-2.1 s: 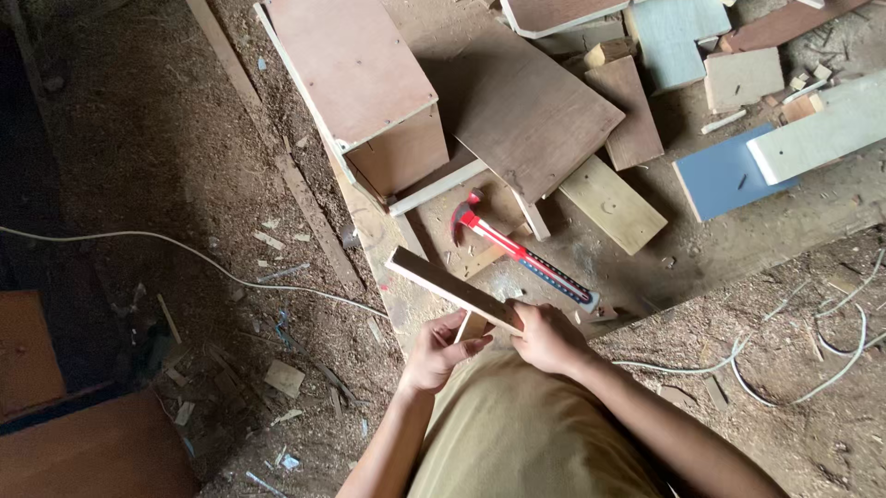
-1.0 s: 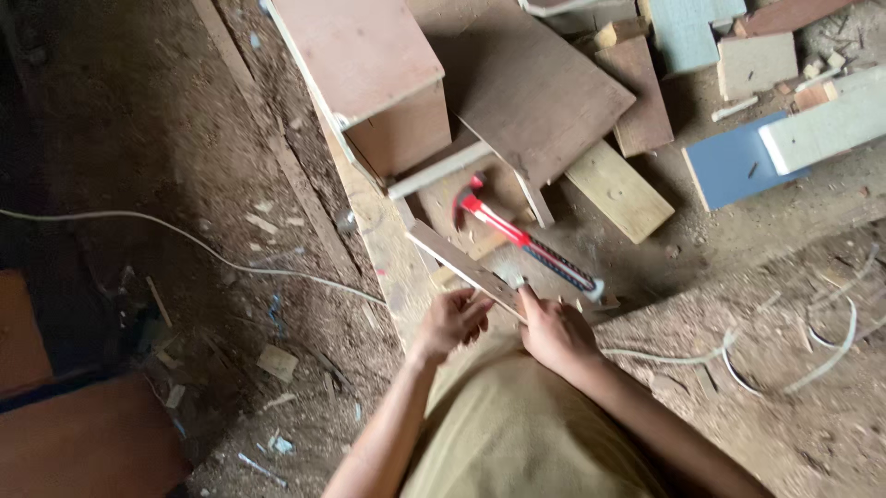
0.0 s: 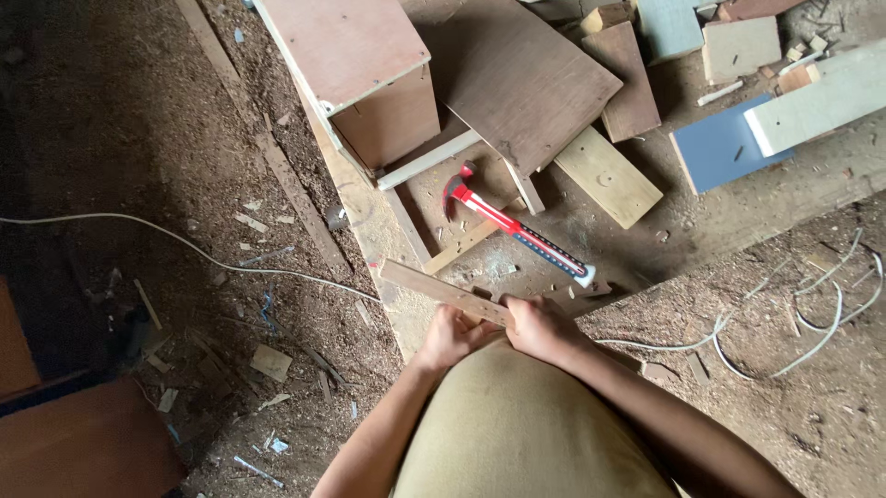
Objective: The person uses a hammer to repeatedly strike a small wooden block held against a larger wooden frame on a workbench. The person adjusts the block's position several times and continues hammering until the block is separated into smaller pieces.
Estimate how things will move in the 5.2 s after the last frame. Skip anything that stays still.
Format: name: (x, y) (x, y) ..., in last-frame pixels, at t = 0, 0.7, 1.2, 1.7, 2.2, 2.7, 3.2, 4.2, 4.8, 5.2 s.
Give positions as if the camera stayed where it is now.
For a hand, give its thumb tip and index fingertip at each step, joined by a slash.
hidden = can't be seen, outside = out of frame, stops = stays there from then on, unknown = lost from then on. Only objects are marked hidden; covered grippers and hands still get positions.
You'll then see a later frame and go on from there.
red claw hammer with stars-and-stripes handle: (512, 227) (512, 227) (512, 227) (512, 227) (512, 227) (512, 227) (512, 227) (567, 237) (540, 317) (531, 308)
long wooden strip with small nailed block: (504, 317) (511, 311) (510, 307) (513, 312) (507, 306) (495, 251) (475, 222) (449, 311) (449, 311) (446, 303)
left hand: (490, 324)/(493, 310) (492, 300)/(493, 325) (498, 303)/(501, 316) (506, 324)/(505, 318) (507, 328)/(508, 319) (482, 271)/(479, 247) (442, 242)/(467, 235) (461, 324)/(455, 309) (465, 322)/(462, 308) (466, 313)/(462, 301)
right hand: (518, 322)/(514, 315) (514, 322)/(511, 304) (520, 314)/(518, 297) (527, 313)/(522, 305) (509, 318)/(518, 319) (496, 275)/(500, 258) (485, 271)/(490, 225) (563, 271)/(570, 259) (542, 333)/(546, 315) (531, 323)/(538, 304)

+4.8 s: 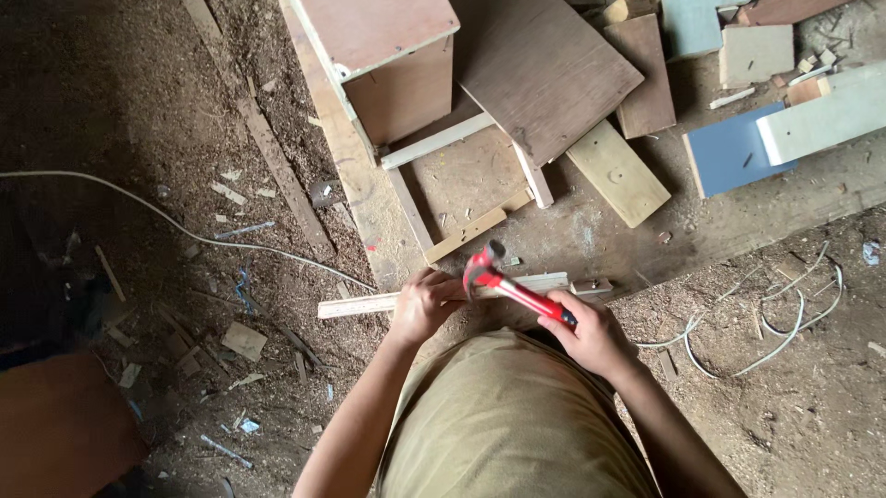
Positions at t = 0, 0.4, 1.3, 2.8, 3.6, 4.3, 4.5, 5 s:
red claw hammer with stars-and-stripes handle: (537, 303) (529, 294) (524, 309) (522, 304) (517, 297) (531, 289) (536, 296) (550, 297)
long wooden strip with small nailed block: (446, 295) (443, 286) (452, 303) (456, 308) (461, 304) (459, 304) (462, 302) (454, 302)
left hand: (461, 306)/(460, 291) (462, 297)/(459, 284) (473, 305)/(468, 291) (473, 307)/(457, 291) (479, 306)/(460, 291) (479, 304)/(461, 288) (481, 304)/(464, 292) (463, 291)/(466, 278)
right hand: (541, 318)/(545, 301) (531, 309)/(538, 290) (526, 333)/(533, 302) (534, 324)/(534, 298) (529, 316)/(530, 295) (526, 309)/(529, 306) (527, 319)/(530, 310) (536, 318)/(537, 303)

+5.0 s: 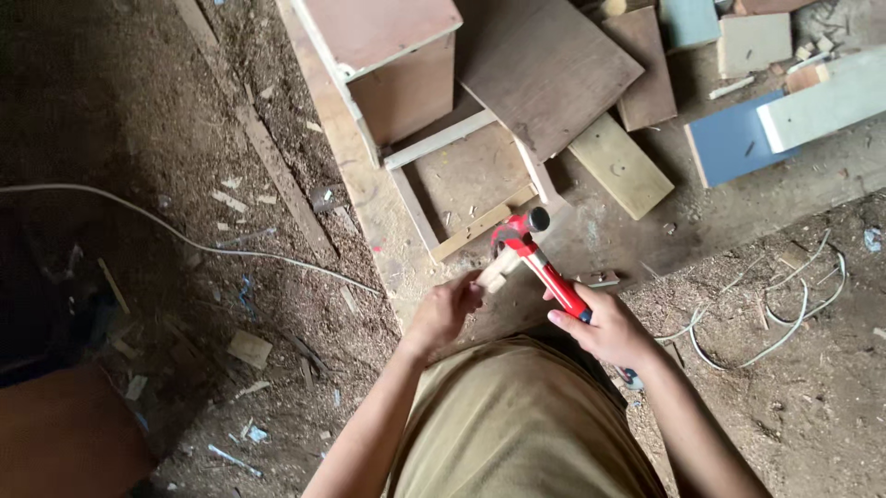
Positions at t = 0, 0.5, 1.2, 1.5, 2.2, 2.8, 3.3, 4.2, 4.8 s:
red claw hammer with stars-and-stripes handle: (565, 293) (549, 309) (540, 310) (542, 308) (560, 300) (552, 300) (552, 298) (543, 302) (568, 276)
long wooden strip with small nailed block: (467, 300) (468, 289) (466, 290) (465, 291) (476, 274) (475, 284) stops
left hand: (476, 289)/(478, 275) (479, 280)/(470, 278) (474, 269)/(475, 280) (496, 307)/(469, 276) (474, 288)/(459, 281) (484, 291)/(467, 291) (481, 289)/(465, 295) (474, 286)/(456, 295) (483, 286)/(461, 282)
right hand: (553, 315)/(552, 300) (541, 332)/(542, 320) (540, 322)/(541, 304) (542, 317)/(543, 300) (559, 309)/(564, 303) (550, 308)/(564, 293) (552, 308)/(564, 300) (539, 304)/(554, 289) (565, 286)/(564, 302)

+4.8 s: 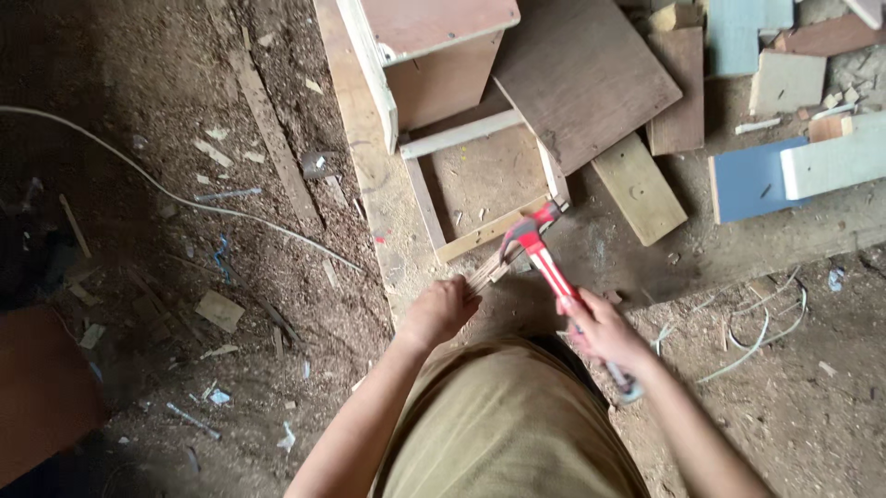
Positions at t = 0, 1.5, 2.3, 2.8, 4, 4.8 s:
red claw hammer with stars-and-stripes handle: (568, 295) (563, 325) (580, 326) (549, 325) (584, 311) (574, 330)
left hand: (480, 295)/(457, 288) (482, 296)/(464, 292) (475, 288)/(458, 283) (478, 294)/(462, 294) (465, 300)/(474, 275) (487, 311)/(475, 261)
right hand: (564, 305)/(561, 320) (559, 333)/(563, 325) (579, 334)/(584, 326) (543, 330)/(555, 315) (575, 330)/(583, 316) (576, 352)/(580, 317)

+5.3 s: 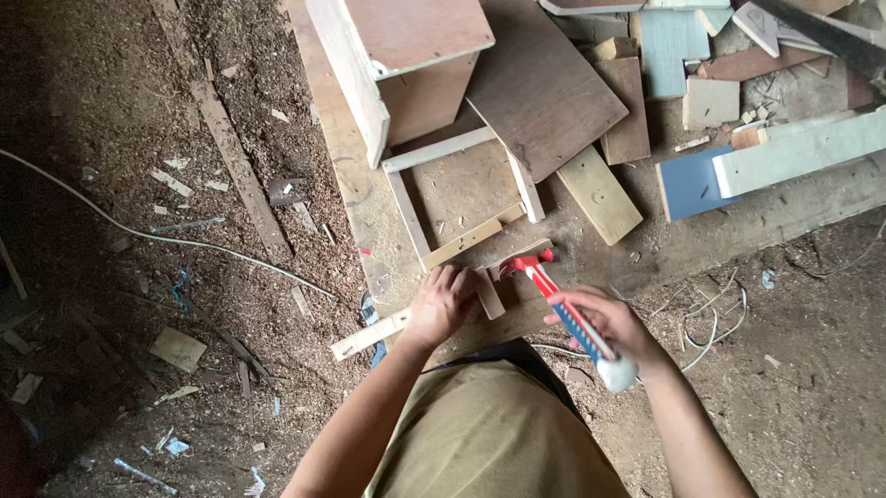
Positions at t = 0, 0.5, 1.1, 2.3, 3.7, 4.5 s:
red claw hammer with stars-and-stripes handle: (563, 307) (500, 321) (434, 302) (429, 308) (483, 292) (485, 265)
long wooden strip with small nailed block: (446, 297) (447, 300) (441, 302) (450, 293) (466, 291) (456, 287)
left hand: (475, 300)/(465, 264) (473, 300)/(468, 269) (415, 306)/(415, 321) (408, 357)/(372, 342) (458, 312)/(447, 298) (447, 298)/(442, 284)
right hand: (561, 330)/(552, 302) (468, 330)/(484, 316) (387, 346)/(399, 330) (398, 328)/(384, 321) (531, 241)/(516, 263) (467, 287)/(461, 274)

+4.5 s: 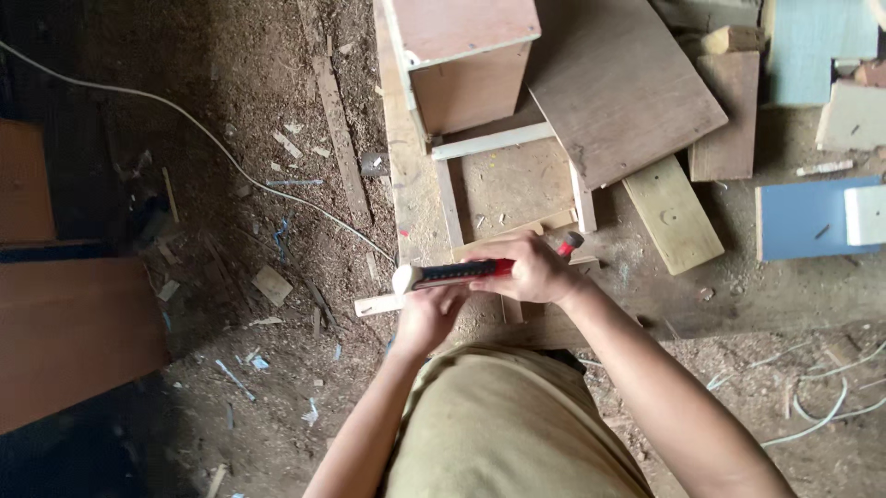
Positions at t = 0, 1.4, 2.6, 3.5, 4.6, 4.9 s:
red claw hammer with stars-and-stripes handle: (491, 268) (456, 271) (485, 235) (536, 289) (627, 278) (617, 268)
long wooden strip with small nailed block: (478, 284) (468, 282) (464, 280) (466, 283) (454, 292) (460, 299)
left hand: (466, 293)/(464, 277) (483, 276)/(481, 269) (451, 306)/(453, 278) (485, 277)/(477, 266) (478, 306)/(464, 280) (481, 313)/(476, 297)
right hand: (467, 286)/(463, 271) (424, 275)/(411, 255) (452, 237)/(448, 222) (516, 292)/(516, 291) (650, 285)/(661, 248) (636, 283)/(644, 249)

